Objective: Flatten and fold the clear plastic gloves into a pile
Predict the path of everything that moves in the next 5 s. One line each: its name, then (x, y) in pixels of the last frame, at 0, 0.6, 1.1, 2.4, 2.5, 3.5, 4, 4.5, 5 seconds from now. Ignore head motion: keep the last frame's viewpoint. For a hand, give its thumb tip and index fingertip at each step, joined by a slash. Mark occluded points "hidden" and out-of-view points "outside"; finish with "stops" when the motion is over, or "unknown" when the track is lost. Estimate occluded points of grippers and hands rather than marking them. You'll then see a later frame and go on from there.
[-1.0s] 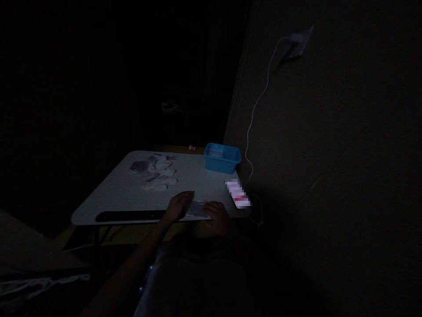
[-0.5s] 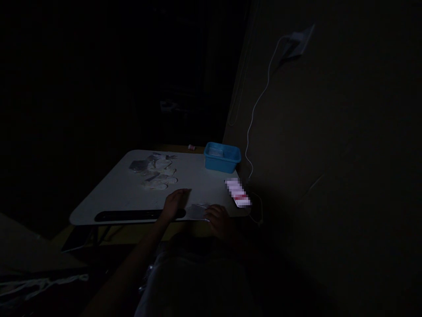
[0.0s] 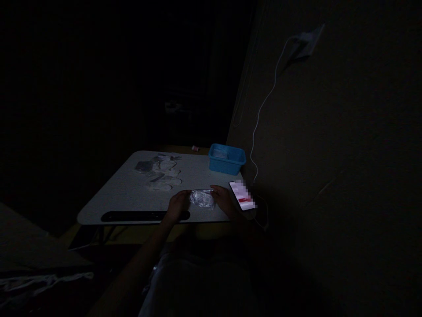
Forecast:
left hand: (185, 192)/(192, 193) (198, 200)/(201, 191) (210, 202)/(210, 193) (200, 204)/(202, 192) (197, 202)/(196, 190) (203, 204)/(204, 194) (204, 204)/(204, 193) (204, 204)/(205, 191) (182, 189)/(178, 179)
right hand: (211, 192)/(208, 187) (206, 203)/(204, 192) (202, 209)/(202, 192) (200, 204)/(201, 194) (200, 204)/(202, 194) (210, 201)/(207, 194) (208, 198)/(207, 195) (209, 195)/(209, 196) (209, 197)/(206, 194)

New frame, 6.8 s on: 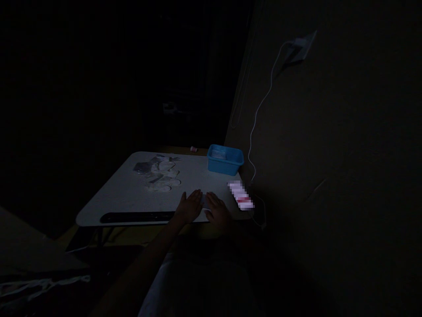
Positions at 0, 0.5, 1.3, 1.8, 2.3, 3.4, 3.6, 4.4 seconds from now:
clear plastic glove: (204, 202) (204, 202) (199, 199) hidden hidden (205, 200) (204, 200) (201, 194)
left hand: (201, 203)/(203, 194) (201, 203)/(203, 194) (180, 187)/(184, 184) (198, 203)/(204, 192) (199, 206)/(203, 195) (199, 203)/(201, 190) (198, 203)/(201, 189) (199, 186)/(197, 189)
right hand: (205, 210)/(204, 196) (208, 207)/(203, 204) (210, 194)/(205, 189) (201, 203)/(202, 193) (199, 205)/(201, 194) (209, 197)/(204, 189) (207, 197)/(204, 193) (206, 190)/(204, 186)

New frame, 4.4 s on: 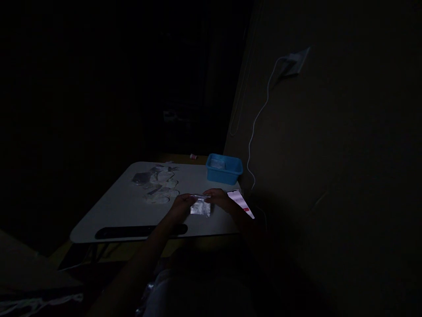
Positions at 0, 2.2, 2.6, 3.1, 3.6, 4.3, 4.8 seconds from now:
clear plastic glove: (200, 206) (219, 165) (214, 163) (218, 163) stops
clear plastic glove: (142, 178) (142, 178) (142, 178) (142, 180) (153, 179) (194, 191) (196, 208)
left hand: (198, 198)/(197, 200) (215, 161)/(216, 161) (189, 163)/(191, 157) (149, 183)/(147, 185) (149, 171)/(152, 173) (181, 180)/(184, 183) unknown
right hand: (205, 202)/(204, 197) (223, 166)/(220, 162) (215, 158)/(212, 157) (193, 175)/(189, 173) (189, 180)/(185, 178) (199, 193)/(200, 196) (209, 208)/(209, 198)

